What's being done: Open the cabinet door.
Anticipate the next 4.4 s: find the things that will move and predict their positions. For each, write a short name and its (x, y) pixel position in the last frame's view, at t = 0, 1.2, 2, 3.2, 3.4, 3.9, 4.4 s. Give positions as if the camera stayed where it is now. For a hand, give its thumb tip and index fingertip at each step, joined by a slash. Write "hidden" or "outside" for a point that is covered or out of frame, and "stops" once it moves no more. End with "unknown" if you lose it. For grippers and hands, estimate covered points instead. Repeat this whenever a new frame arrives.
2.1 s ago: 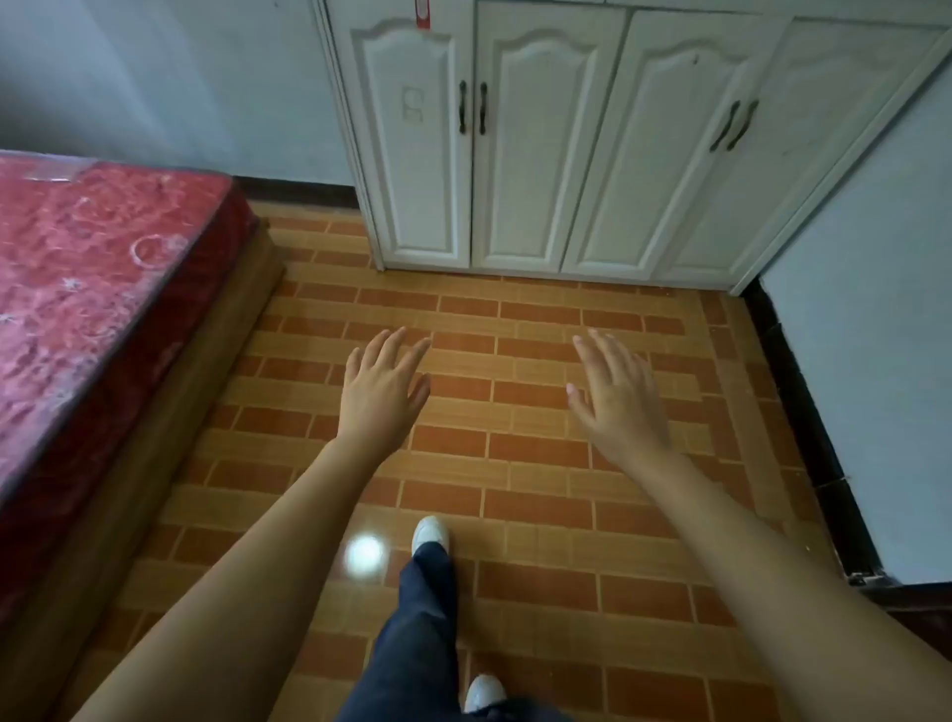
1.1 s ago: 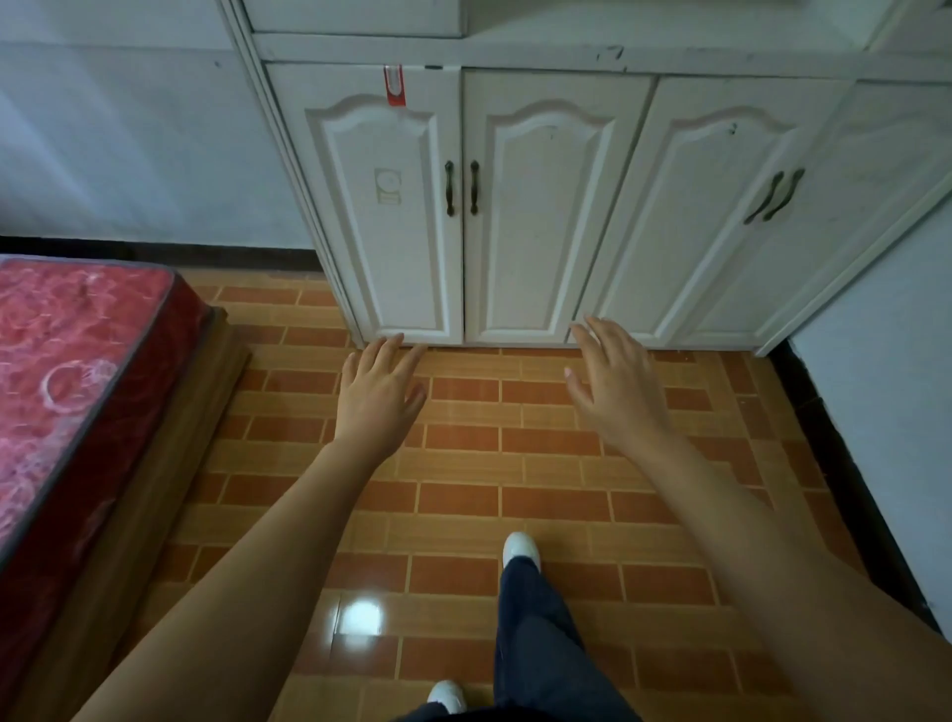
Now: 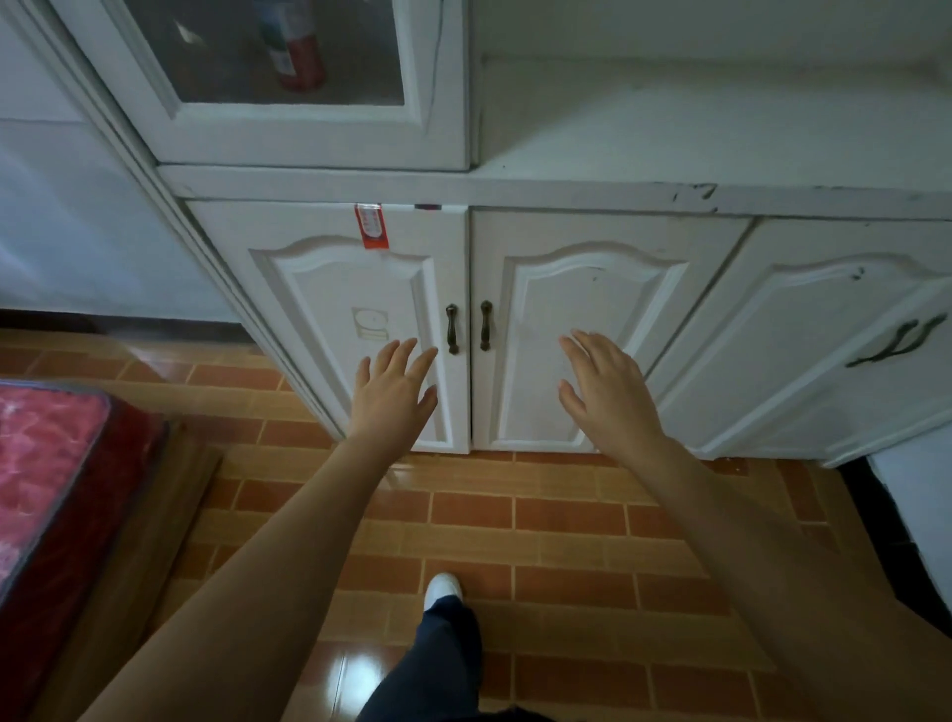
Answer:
white cabinet door with red sticker: (364, 316) (364, 316) (364, 316) (354, 296) (357, 300) (356, 316) (359, 347)
plain white cabinet door: (580, 325) (580, 325) (580, 325) (594, 307) (594, 307) (590, 324) (584, 350)
left hand: (434, 380)/(429, 339) (431, 336)/(426, 307) (433, 378)/(423, 355) (454, 340)/(443, 338) (455, 340)/(444, 341) (454, 355)/(443, 360) (438, 386)/(429, 393)
right hand: (563, 379)/(566, 336) (512, 329)/(515, 301) (498, 372)/(503, 348) (483, 337)/(487, 333) (483, 337)/(487, 333) (483, 354)/(490, 358) (491, 386)/(500, 391)

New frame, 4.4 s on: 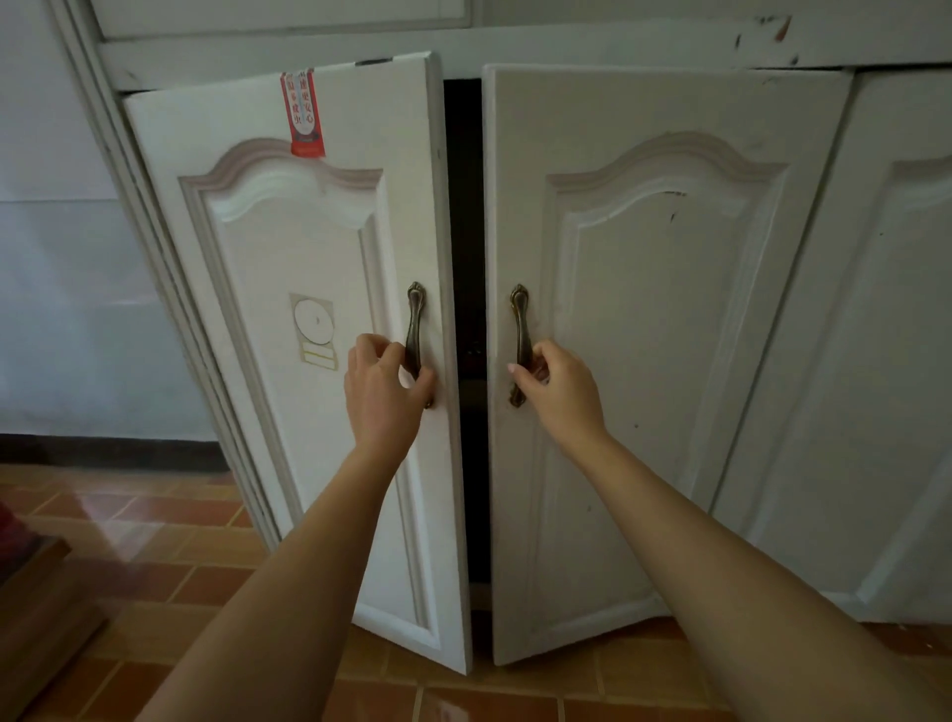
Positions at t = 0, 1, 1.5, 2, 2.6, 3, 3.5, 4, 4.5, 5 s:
white cabinet door with red sticker: (320, 350) (283, 402) (280, 406) (243, 435) (187, 470) (187, 470) (188, 456) stops
plain white cabinet door: (643, 365) (683, 398) (691, 405) (710, 426) (770, 443) (767, 445) (764, 446) (785, 454) (854, 464) outside
left hand: (426, 367)/(410, 378) (384, 390)/(336, 412) (391, 416)/(325, 411) (326, 445)/(244, 431) (256, 512)/(177, 441) (283, 528)/(268, 419) (343, 515)/(329, 452) (663, 448)/(682, 399) (777, 509)/(831, 469) (916, 550)/(929, 463)
right hand: (511, 363)/(526, 373) (585, 399)/(596, 426) (603, 405)/(608, 430) (644, 428)/(645, 448) (758, 461)/(750, 486) (750, 458)/(747, 488) (747, 458)/(745, 486) (791, 469)/(785, 490) outside/(951, 421) outside

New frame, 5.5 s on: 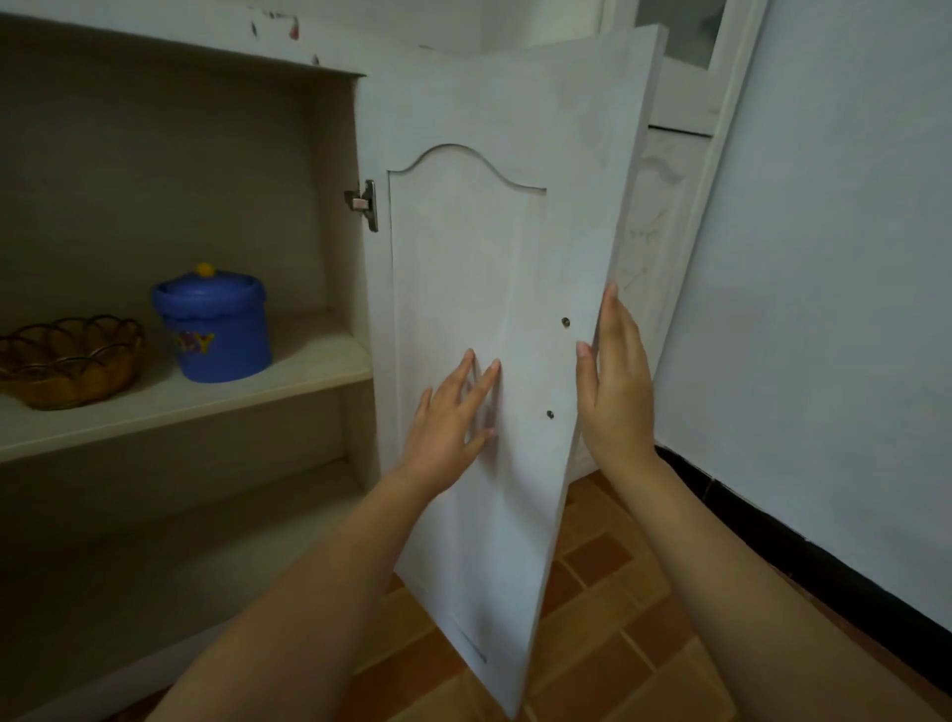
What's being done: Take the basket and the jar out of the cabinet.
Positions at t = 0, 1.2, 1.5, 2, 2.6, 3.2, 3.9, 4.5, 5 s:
left hand: (493, 424)/(491, 357) outside outside outside unknown
right hand: (584, 337)/(614, 285) (45, 533)/(37, 465) outside outside unknown

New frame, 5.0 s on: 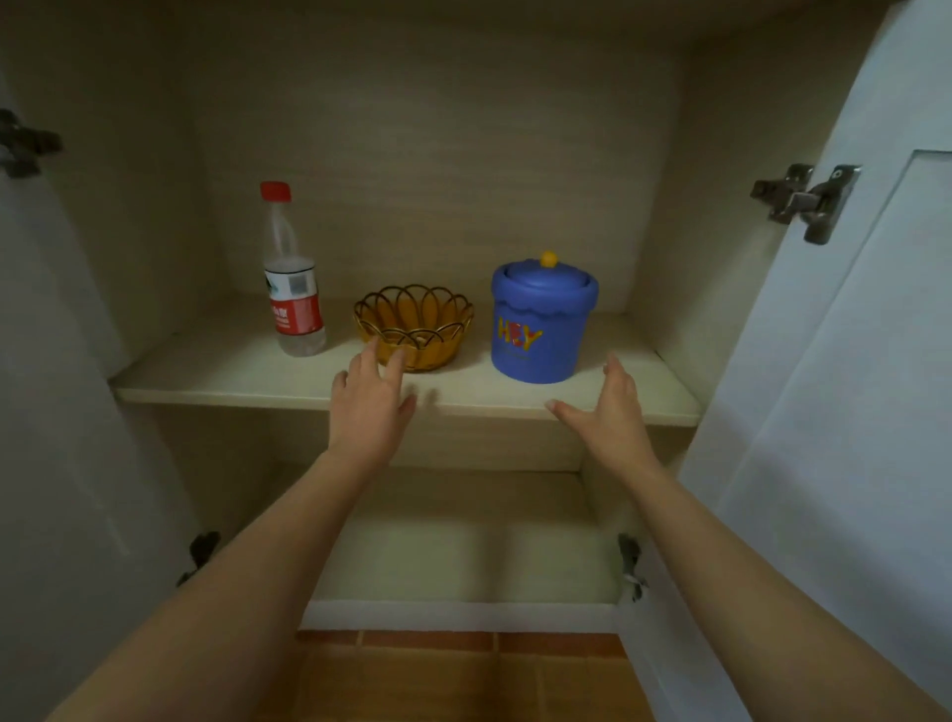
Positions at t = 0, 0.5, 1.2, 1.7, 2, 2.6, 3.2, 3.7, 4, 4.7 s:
yellow woven basket: (414, 327) (414, 327) (420, 325) (418, 323) (419, 317) (430, 318) (270, 94) hidden hidden hidden
blue lidded jar with yellow knob: (541, 320) (541, 320) (539, 318) (549, 312) (568, 320) (653, 277) hidden hidden hidden hidden
left hand: (411, 391)/(398, 341) (434, 351)/(413, 332) (431, 348)/(414, 339) (427, 348)/(411, 336) (429, 348)/(412, 333) (454, 350)/(431, 336) unknown
right hand: (548, 404)/(610, 352) (519, 359)/(599, 323) (508, 343)/(580, 317) (511, 338)/(586, 312) (528, 348)/(613, 312) (593, 335)/(702, 298) unknown

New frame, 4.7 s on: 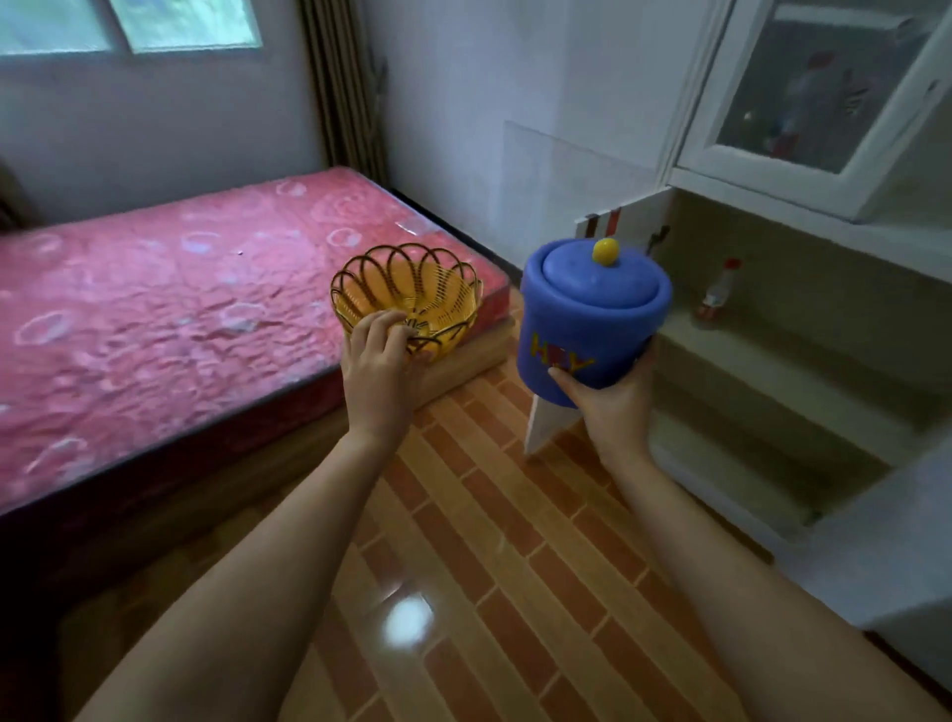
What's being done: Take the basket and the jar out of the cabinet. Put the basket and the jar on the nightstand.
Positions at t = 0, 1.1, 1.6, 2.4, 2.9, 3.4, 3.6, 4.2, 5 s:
yellow woven basket: (406, 299) outside outside outside outside outside outside outside outside
blue lidded jar with yellow knob: (591, 320) outside outside outside outside outside outside outside outside
left hand: (429, 350)/(410, 340) outside outside outside outside outside outside outside outside
right hand: (544, 370)/(620, 325) outside outside outside outside outside outside outside outside

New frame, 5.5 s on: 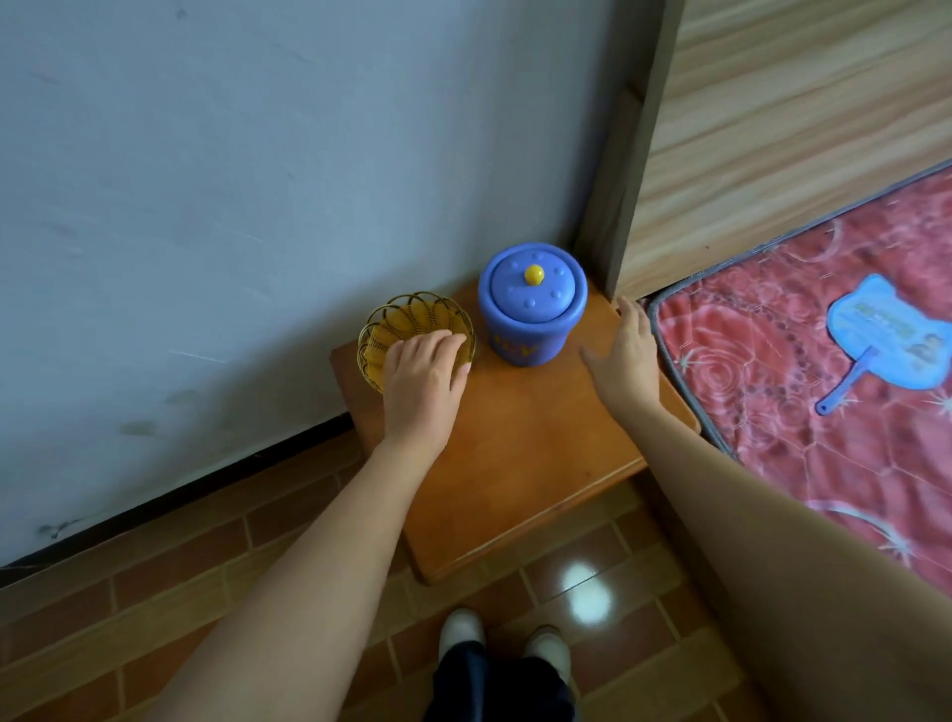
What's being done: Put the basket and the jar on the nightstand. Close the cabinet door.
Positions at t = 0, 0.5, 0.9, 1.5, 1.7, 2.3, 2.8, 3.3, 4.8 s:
left hand: (462, 364)/(454, 338) (653, 297)/(657, 264) outside unknown
right hand: (582, 335)/(625, 291) (871, 345)/(900, 254) outside unknown

